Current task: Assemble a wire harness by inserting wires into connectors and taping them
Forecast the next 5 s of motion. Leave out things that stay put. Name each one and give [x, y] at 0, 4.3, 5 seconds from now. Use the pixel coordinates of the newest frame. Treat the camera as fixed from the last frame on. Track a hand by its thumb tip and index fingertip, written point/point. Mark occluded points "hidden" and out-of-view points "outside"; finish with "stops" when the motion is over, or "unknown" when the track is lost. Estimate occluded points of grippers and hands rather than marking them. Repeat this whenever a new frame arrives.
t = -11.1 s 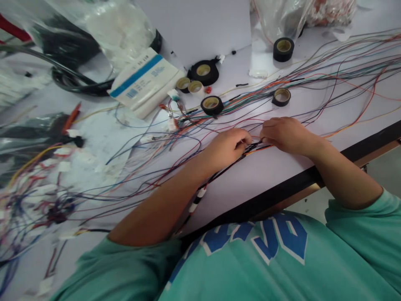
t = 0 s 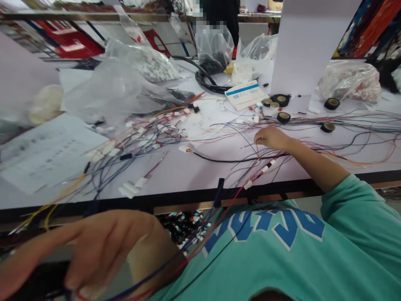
right hand: [256, 142]/[254, 146] [341, 75]/[339, 71] [343, 125]/[338, 123]

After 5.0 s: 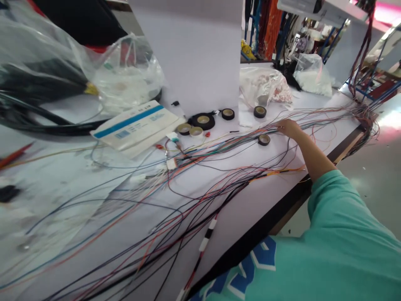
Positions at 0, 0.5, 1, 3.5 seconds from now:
multicolored wire bundle: [232, 144] [232, 144] [232, 144] [244, 150]
right hand: [278, 129]/[274, 127] [287, 125]/[286, 125] [280, 120]/[280, 123] [400, 123]/outside

